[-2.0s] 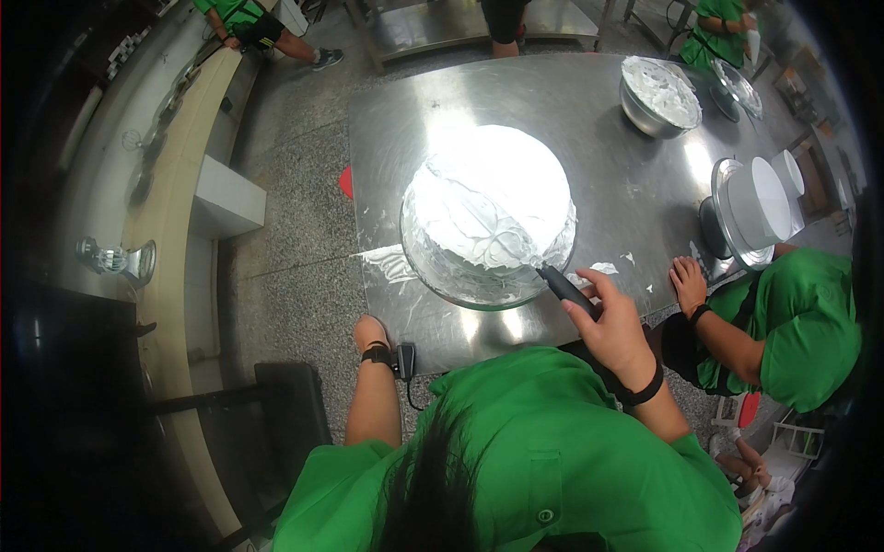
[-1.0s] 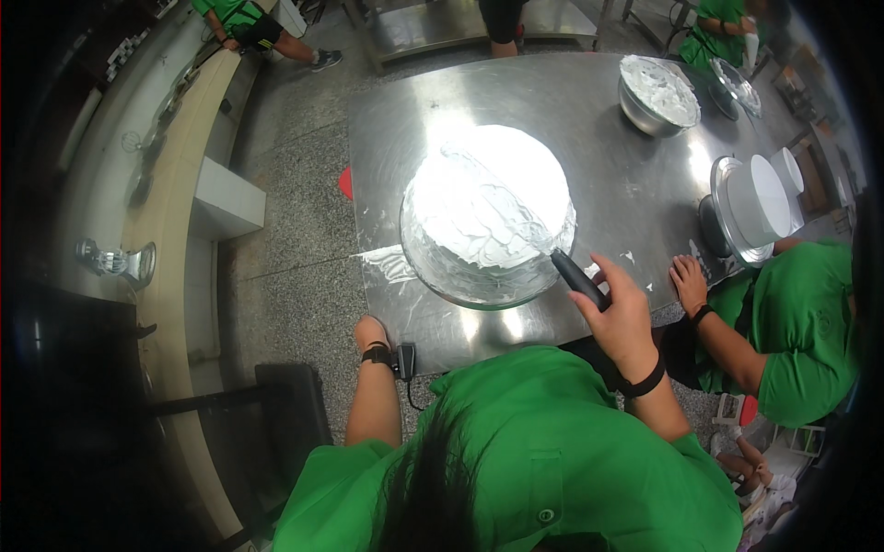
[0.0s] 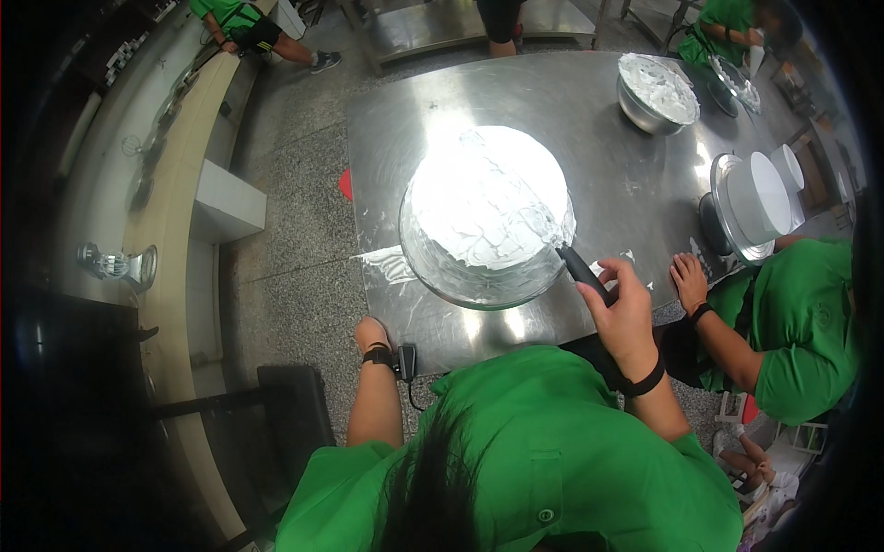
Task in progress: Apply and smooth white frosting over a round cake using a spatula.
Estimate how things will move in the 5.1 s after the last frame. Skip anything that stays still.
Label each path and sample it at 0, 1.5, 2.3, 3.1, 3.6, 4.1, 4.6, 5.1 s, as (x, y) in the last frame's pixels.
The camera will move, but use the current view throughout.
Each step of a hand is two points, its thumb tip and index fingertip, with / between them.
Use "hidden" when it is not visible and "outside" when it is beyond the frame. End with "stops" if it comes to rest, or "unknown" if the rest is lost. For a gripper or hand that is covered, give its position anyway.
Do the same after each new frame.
black-handled metal icing spatula: (536, 219) (553, 207) (571, 197) (583, 190) (574, 200) (574, 199) (561, 206) (561, 206)
right hand: (585, 288)/(602, 268) (597, 284)/(606, 260) (618, 270)/(627, 250) (619, 262)/(624, 248) (615, 271)/(627, 255) (616, 275)/(626, 262) (608, 279)/(619, 263) (608, 281)/(619, 268)

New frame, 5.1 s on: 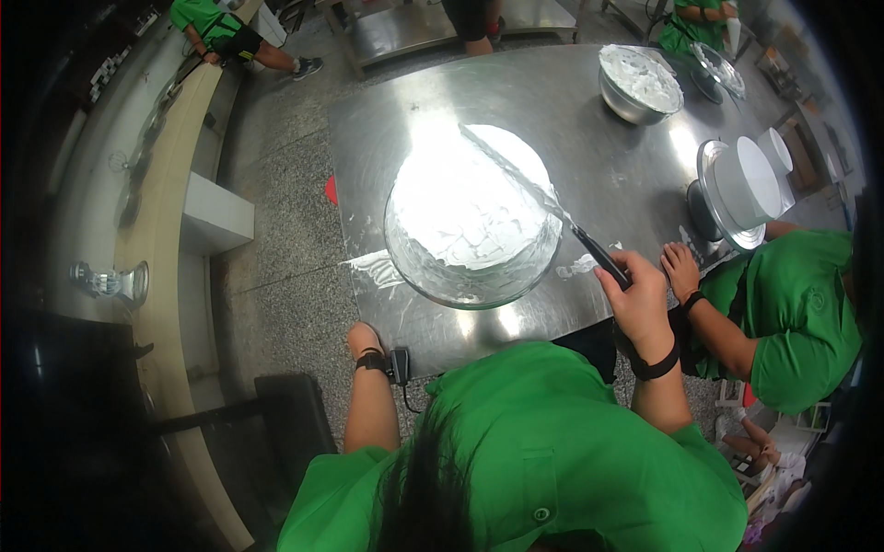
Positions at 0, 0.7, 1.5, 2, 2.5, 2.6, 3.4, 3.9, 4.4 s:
black-handled metal icing spatula: (547, 201) (537, 211) (525, 216) (511, 227) (504, 240) (505, 241) (500, 254) (495, 262) (491, 267)
right hand: (599, 275)/(609, 261) (587, 286)/(589, 276) (586, 283)/(591, 279) (582, 284)/(591, 272) (580, 293)/(588, 263) (581, 294)/(589, 265) (577, 298)/(584, 273) (573, 306)/(580, 285) (572, 308)/(573, 285)

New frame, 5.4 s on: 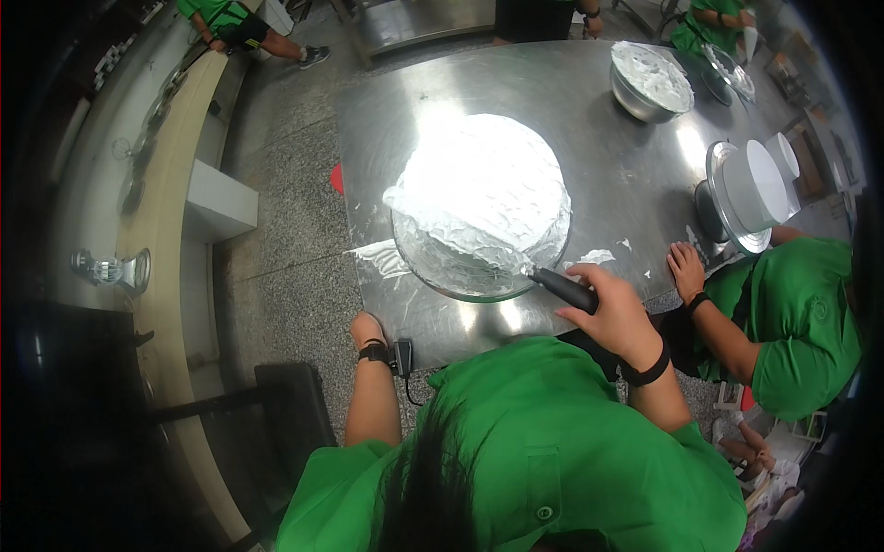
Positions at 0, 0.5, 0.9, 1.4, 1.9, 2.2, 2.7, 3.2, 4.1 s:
black-handled metal icing spatula: (490, 248) (502, 231) (502, 233) (515, 216) (528, 202) (526, 199) (536, 182) (539, 191) (547, 175)
right hand: (564, 309)/(569, 277) (584, 282)/(590, 264) (579, 286)/(588, 260) (583, 277)/(595, 253) (588, 270)/(602, 245) (590, 265)/(603, 240) (604, 239)/(606, 233) (586, 259)/(608, 235) (591, 248)/(604, 225)

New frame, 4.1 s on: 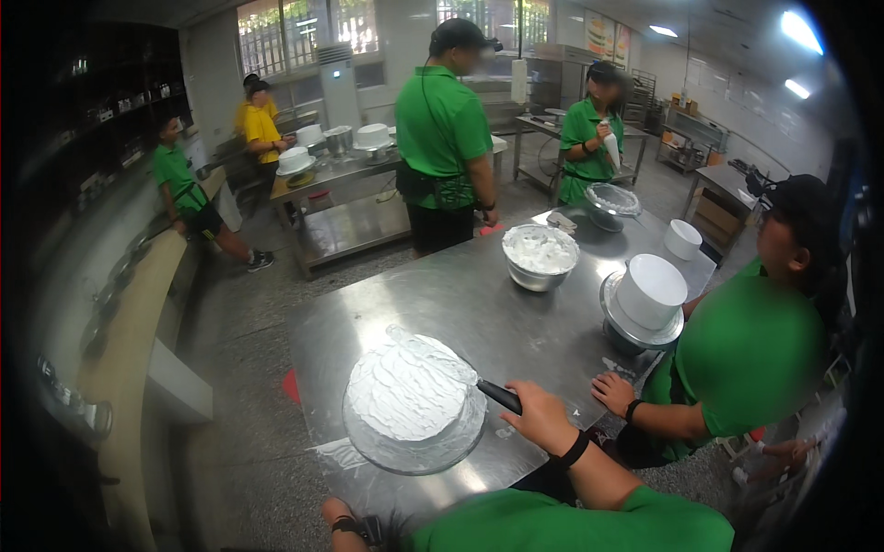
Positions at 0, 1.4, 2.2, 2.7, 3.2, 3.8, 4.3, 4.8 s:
black-handled metal icing spatula: (454, 368) (470, 367) (470, 369) (480, 359) (467, 368) (466, 369) (464, 379) (462, 378)
right hand: (502, 411)/(509, 391) (514, 401)/(509, 394) (522, 398)/(508, 405) (519, 398)/(520, 382) (515, 407)/(510, 388) (509, 409)/(502, 408) (509, 418)/(510, 400) (506, 422)/(507, 411)

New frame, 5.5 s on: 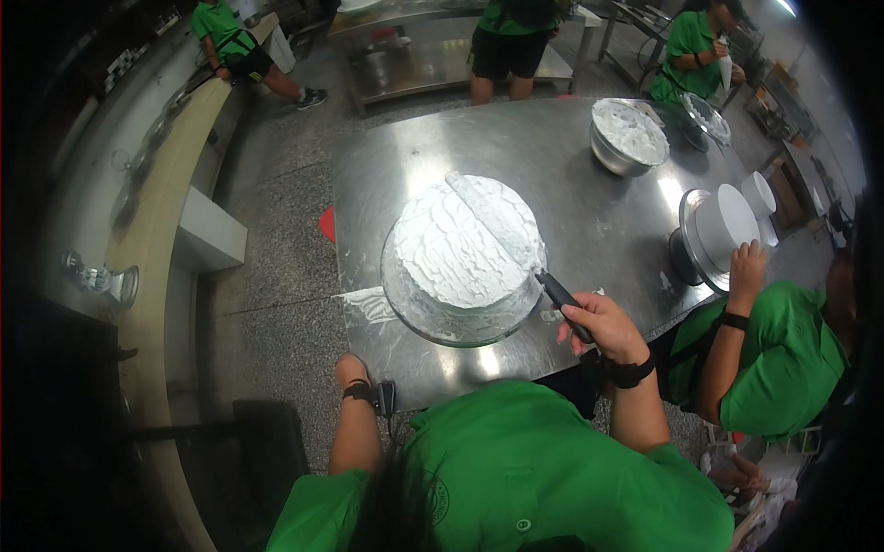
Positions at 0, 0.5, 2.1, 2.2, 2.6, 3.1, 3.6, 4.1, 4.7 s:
black-handled metal icing spatula: (519, 255) (506, 254) (483, 278) (484, 278) (487, 276) (479, 289) (471, 294) (467, 304) (525, 232)
right hand: (565, 311)/(557, 317) (562, 313)/(569, 293) (548, 330)/(555, 303) (548, 330)/(554, 304) (547, 329)/(558, 317) (544, 336)/(554, 310) (549, 333)/(550, 313) (543, 348)/(547, 322) (558, 317)/(569, 289)

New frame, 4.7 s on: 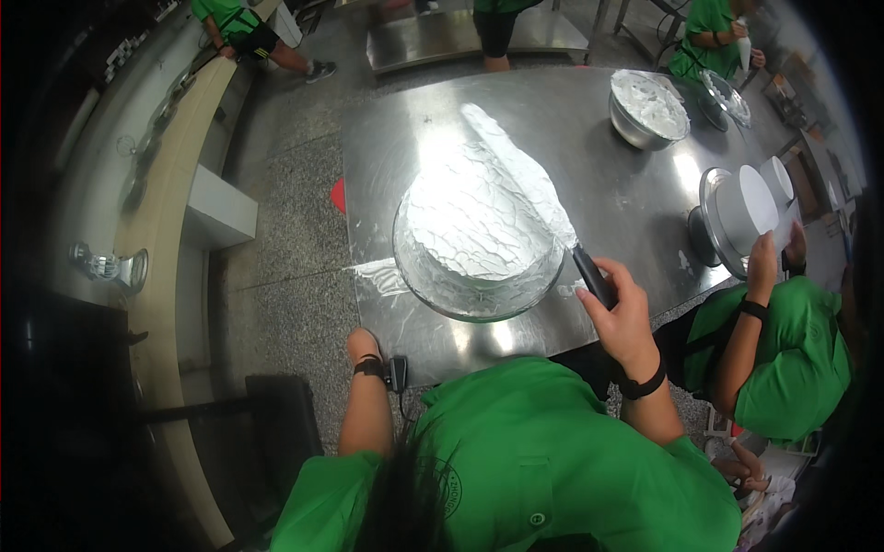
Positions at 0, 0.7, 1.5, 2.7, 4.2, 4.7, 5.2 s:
black-handled metal icing spatula: (547, 203) (527, 234) (550, 221) (475, 290) (498, 259) (447, 327) (510, 261)
right hand: (581, 295)/(592, 265) (561, 307)/(569, 272) (574, 299)/(582, 265) (549, 348)/(542, 311) (558, 344)/(552, 307) (528, 368)/(515, 333) (552, 331)/(551, 295)

